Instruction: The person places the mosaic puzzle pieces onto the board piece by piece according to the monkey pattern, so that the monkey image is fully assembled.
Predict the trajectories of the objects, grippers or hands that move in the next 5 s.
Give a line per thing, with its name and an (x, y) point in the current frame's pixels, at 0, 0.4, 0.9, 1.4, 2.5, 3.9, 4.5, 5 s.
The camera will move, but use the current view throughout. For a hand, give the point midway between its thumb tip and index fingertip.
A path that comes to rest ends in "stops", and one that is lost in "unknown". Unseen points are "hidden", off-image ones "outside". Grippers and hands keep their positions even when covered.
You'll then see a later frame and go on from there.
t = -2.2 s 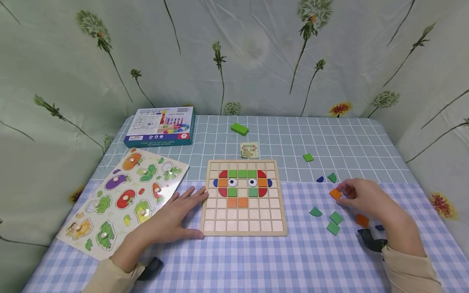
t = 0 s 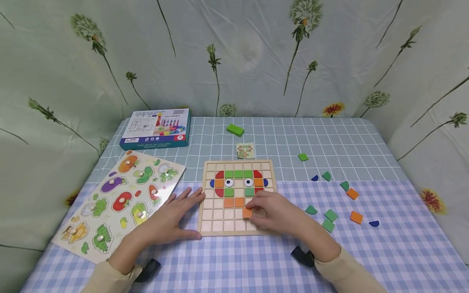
lime green square tile: (303, 156) (303, 156) (303, 156) (303, 156) hidden (303, 156) (301, 156) (294, 159)
right hand: (247, 216) (241, 217) (240, 216) (239, 216) (291, 166) (302, 159) (302, 158) (293, 161)

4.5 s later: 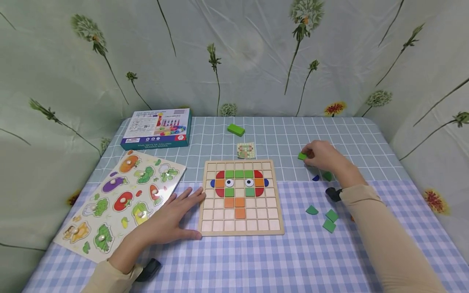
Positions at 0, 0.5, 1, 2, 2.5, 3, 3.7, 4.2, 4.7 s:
lime green square tile: (302, 156) (294, 159) (267, 173) (220, 212) stops
right hand: (303, 158) (294, 161) (267, 176) (218, 214) (216, 217) (221, 214) (279, 202) (319, 210) (328, 216)

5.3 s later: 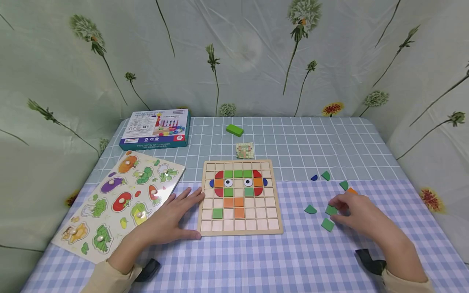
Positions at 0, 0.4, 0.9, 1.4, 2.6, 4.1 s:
teal green square tile: (331, 211) (323, 204) (274, 204) (240, 210) (228, 212) (229, 213)
right hand: (329, 214) (320, 210) (272, 208) (238, 214) (226, 217) (321, 202)

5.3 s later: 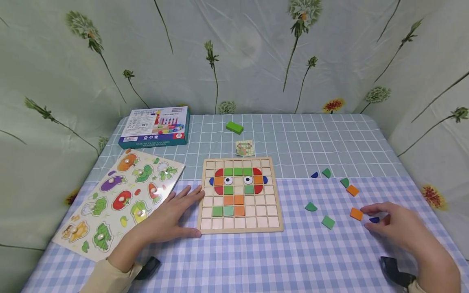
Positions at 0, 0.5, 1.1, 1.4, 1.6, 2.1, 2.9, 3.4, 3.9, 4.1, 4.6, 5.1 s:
orange square tile: (356, 214) (355, 214) (341, 208) (310, 201) (285, 204) (249, 217) (239, 222) stops
right hand: (364, 220) (359, 218) (341, 212) (310, 206) (285, 208) (248, 221) (238, 226) (239, 230) (270, 220) (295, 216) (328, 224) (328, 225)

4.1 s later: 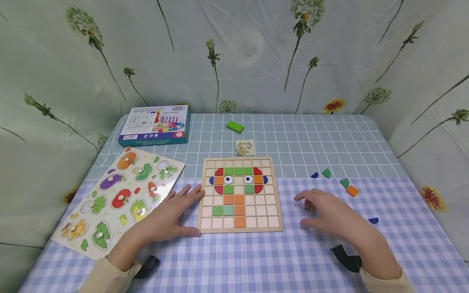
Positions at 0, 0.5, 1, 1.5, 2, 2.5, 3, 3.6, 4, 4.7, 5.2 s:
teal green square tile: (328, 222) (328, 222) (327, 220) (320, 217) (279, 215) (240, 220) (229, 222) stops
right hand: (295, 216) (327, 224) (328, 225) (321, 223) (280, 220) (241, 224) (228, 227) (228, 228) (250, 214) (350, 189) (352, 194)

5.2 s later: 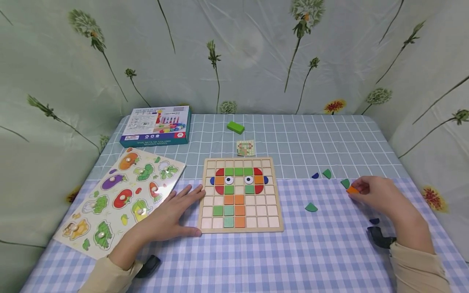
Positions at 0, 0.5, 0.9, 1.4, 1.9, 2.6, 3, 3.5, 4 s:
orange square tile: (353, 190) (339, 185) (302, 188) (253, 206) (224, 221) (218, 224) stops
right hand: (353, 194) (337, 190) (300, 194) (250, 211) (220, 226) (216, 228) (214, 227) (216, 227) (269, 195)

